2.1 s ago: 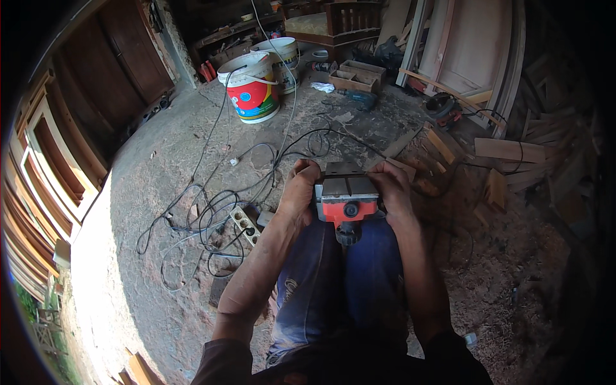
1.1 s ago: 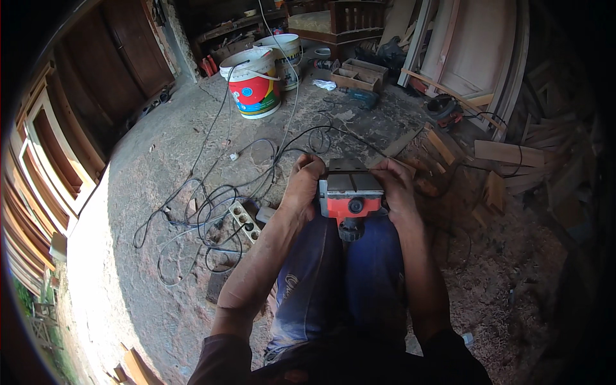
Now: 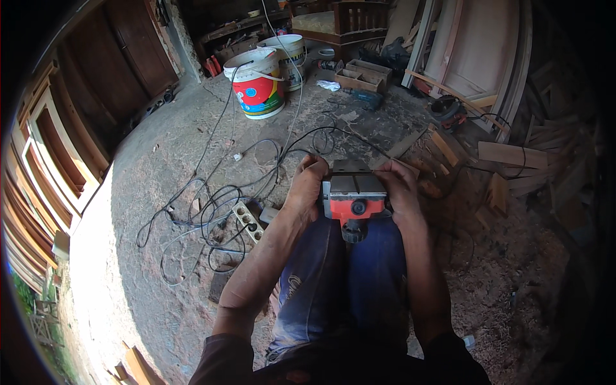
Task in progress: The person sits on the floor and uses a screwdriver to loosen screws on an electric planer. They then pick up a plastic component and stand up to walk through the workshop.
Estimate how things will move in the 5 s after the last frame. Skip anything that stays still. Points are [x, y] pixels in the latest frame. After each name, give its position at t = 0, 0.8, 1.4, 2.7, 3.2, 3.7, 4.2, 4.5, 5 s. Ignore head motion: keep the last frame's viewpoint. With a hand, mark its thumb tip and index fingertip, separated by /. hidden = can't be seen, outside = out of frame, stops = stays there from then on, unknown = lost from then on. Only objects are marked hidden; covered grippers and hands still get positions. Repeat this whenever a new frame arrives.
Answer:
right hand: [378, 171]/[376, 175] [417, 128]/[361, 138] [398, 137]/[380, 141] [378, 171]/[377, 174] stops

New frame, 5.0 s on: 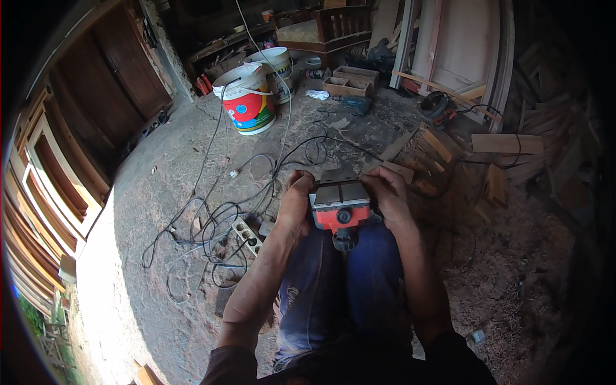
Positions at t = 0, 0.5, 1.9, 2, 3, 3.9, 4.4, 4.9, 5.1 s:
red electric planer with metal sole plate: [340, 202] [337, 203] [327, 219] [328, 219] [342, 210] stops
long metal T-handle screwdriver: hidden hidden [444, 236] [444, 236] [442, 158] [434, 117] [348, 137] [334, 142] [320, 141]
left hand: [311, 180]/[313, 179] [309, 184]/[309, 179] [296, 221]/[294, 206] [296, 221]/[295, 207] [310, 213]/[307, 206] [309, 220]/[307, 209] stops
right hand: [365, 179]/[362, 182] [368, 176]/[363, 175] [379, 192]/[378, 187] [393, 189]/[392, 184] [434, 162]/[438, 158] outside outside outside/[299, 0] outside/[279, 7]

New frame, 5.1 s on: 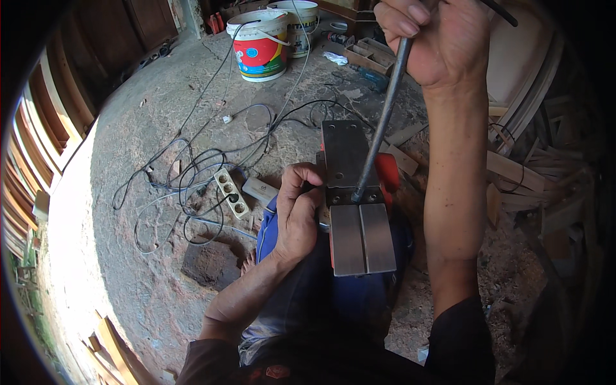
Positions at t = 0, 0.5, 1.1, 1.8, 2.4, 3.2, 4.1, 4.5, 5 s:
long metal T-handle screwdriver: [387, 111] [385, 105] [384, 107] [371, 109] [363, 109] [402, 104] [420, 118] [414, 116] [466, 112]
left hand: [315, 195]/[317, 182] [316, 198]/[320, 185] [314, 190]/[319, 180] [315, 196]/[320, 185] [315, 195]/[320, 185] [314, 192]/[319, 183] [313, 193]/[318, 184] [312, 190]/[318, 183] [314, 182]/[321, 177]

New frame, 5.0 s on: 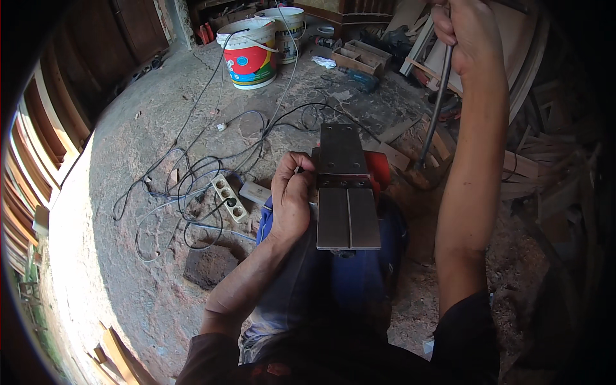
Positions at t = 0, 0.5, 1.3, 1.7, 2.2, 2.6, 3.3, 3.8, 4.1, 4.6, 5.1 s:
red electric planer with metal sole plate: [345, 184] [347, 186] [349, 178] [347, 179] [344, 178] [344, 178] [346, 177] [343, 176] [342, 177] [340, 177] [335, 174]
long metal T-handle screwdriver: [440, 96] [384, 141] [382, 143] [380, 143] [382, 142] [381, 139] [380, 138] [380, 137] [380, 137] [380, 136] [383, 143]
left hand: [305, 176]/[312, 171] [302, 146]/[311, 154] [308, 141]/[309, 155] [307, 140]/[310, 153] [306, 140]/[308, 154] [308, 139]/[310, 153] [306, 141]/[310, 153] [305, 139]/[310, 154] [306, 140]/[311, 153] [303, 140]/[308, 152] [299, 138]/[308, 146]
right hand: outside [379, 135]/[375, 144] stops

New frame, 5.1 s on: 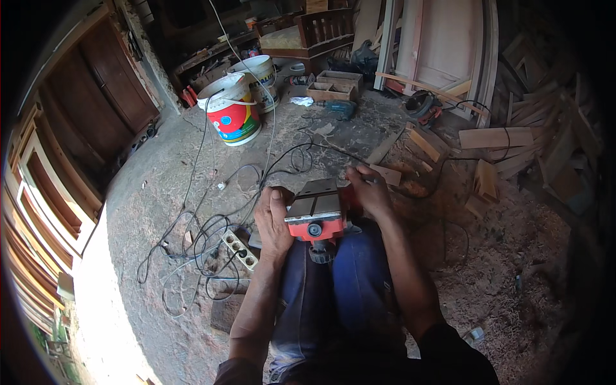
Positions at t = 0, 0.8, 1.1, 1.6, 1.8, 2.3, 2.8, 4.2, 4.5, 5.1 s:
red electric planer with metal sole plate: [319, 212] [336, 203] [306, 199] [313, 213] [314, 218] stops
long metal T-handle screwdriver: [358, 170] [400, 191] [405, 198] [402, 213] [372, 216] [348, 225] [340, 227] [347, 231] [346, 232] [346, 227]
left hand: [274, 190]/[288, 193] [313, 174]/[331, 184] [290, 179]/[294, 170] [302, 203]/[301, 191] [306, 210]/[305, 197] [305, 223]/[304, 202] [305, 225]/[304, 202] [307, 219]/[301, 205] stops
right hand: [351, 169]/[351, 176] [391, 175]/[388, 179] [420, 179]/[425, 172] [425, 221]/[422, 219] [407, 233]/[396, 217] [383, 228]/[370, 223] [376, 230]/[360, 225] [381, 235]/[368, 231] [382, 237]/[367, 231] [376, 226]/[366, 223]

